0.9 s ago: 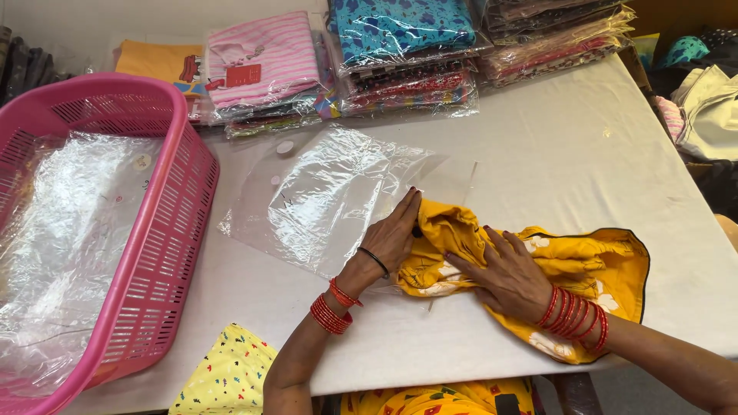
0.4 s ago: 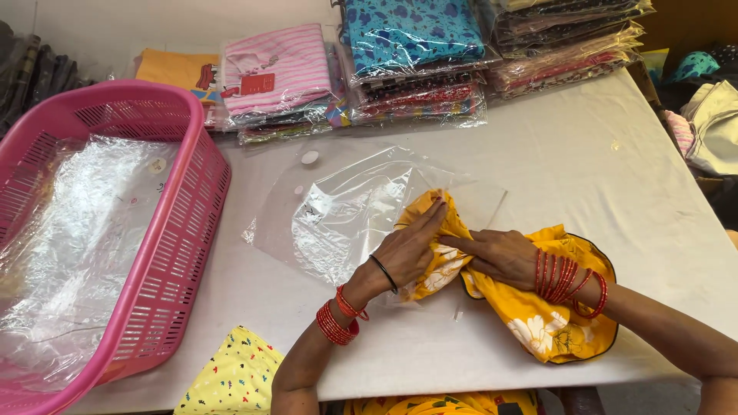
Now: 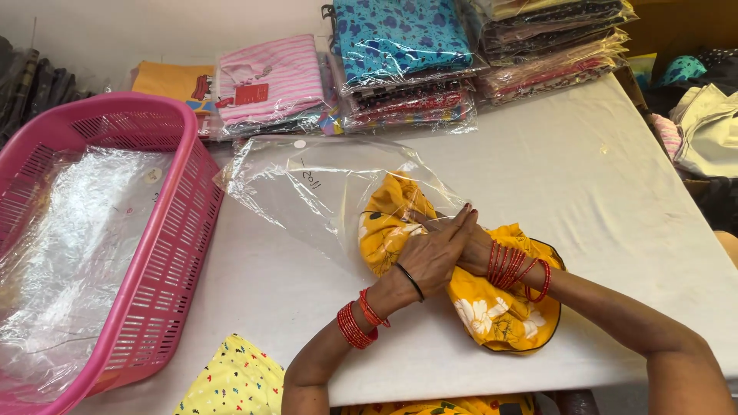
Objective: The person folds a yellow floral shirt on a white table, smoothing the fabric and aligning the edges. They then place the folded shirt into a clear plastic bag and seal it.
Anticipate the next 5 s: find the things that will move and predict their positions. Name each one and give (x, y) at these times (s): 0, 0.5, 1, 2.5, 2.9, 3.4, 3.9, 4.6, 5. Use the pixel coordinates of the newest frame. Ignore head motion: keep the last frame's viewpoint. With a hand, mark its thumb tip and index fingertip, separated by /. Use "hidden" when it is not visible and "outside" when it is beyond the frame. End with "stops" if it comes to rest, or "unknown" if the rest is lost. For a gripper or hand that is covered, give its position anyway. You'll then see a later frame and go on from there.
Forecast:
yellow floral shirt: (461, 267) (477, 261) (447, 277) (398, 242) (408, 240) (406, 245) (374, 227) (395, 245) (392, 244)
clear plastic bag: (346, 202) (368, 183) (353, 199) (333, 195) (358, 188) (351, 192) (379, 226) (410, 252) (408, 250)
left hand: (446, 255)/(470, 211) (435, 255)/(449, 213) (447, 236)/(444, 228) (449, 249)/(449, 234) (366, 257)/(358, 231) (397, 265)/(401, 236) (415, 300)/(429, 274) (279, 227)/(255, 211) (266, 227)/(261, 214)
right hand: (445, 257)/(434, 241) (453, 233)/(435, 208) (431, 264)/(428, 257) (377, 221)/(357, 199) (390, 198)/(378, 174) (373, 235)/(344, 195) (346, 202)/(314, 174) (402, 204)/(381, 179) (365, 236)/(348, 217)

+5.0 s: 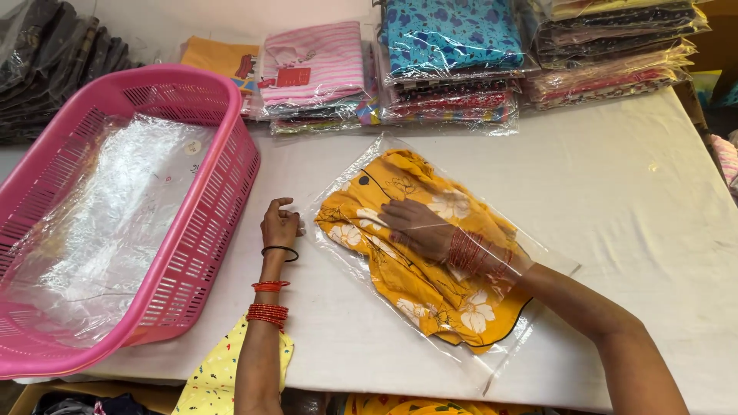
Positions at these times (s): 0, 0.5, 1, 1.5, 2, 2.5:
clear plastic bag: (436, 256) (424, 258) (427, 260) (422, 257) (423, 260) (422, 268)
right hand: (394, 237)/(379, 215) (391, 264)/(372, 248) (395, 254)/(391, 240) (392, 297)/(372, 280) (385, 284)/(366, 251) (352, 288)/(331, 265)

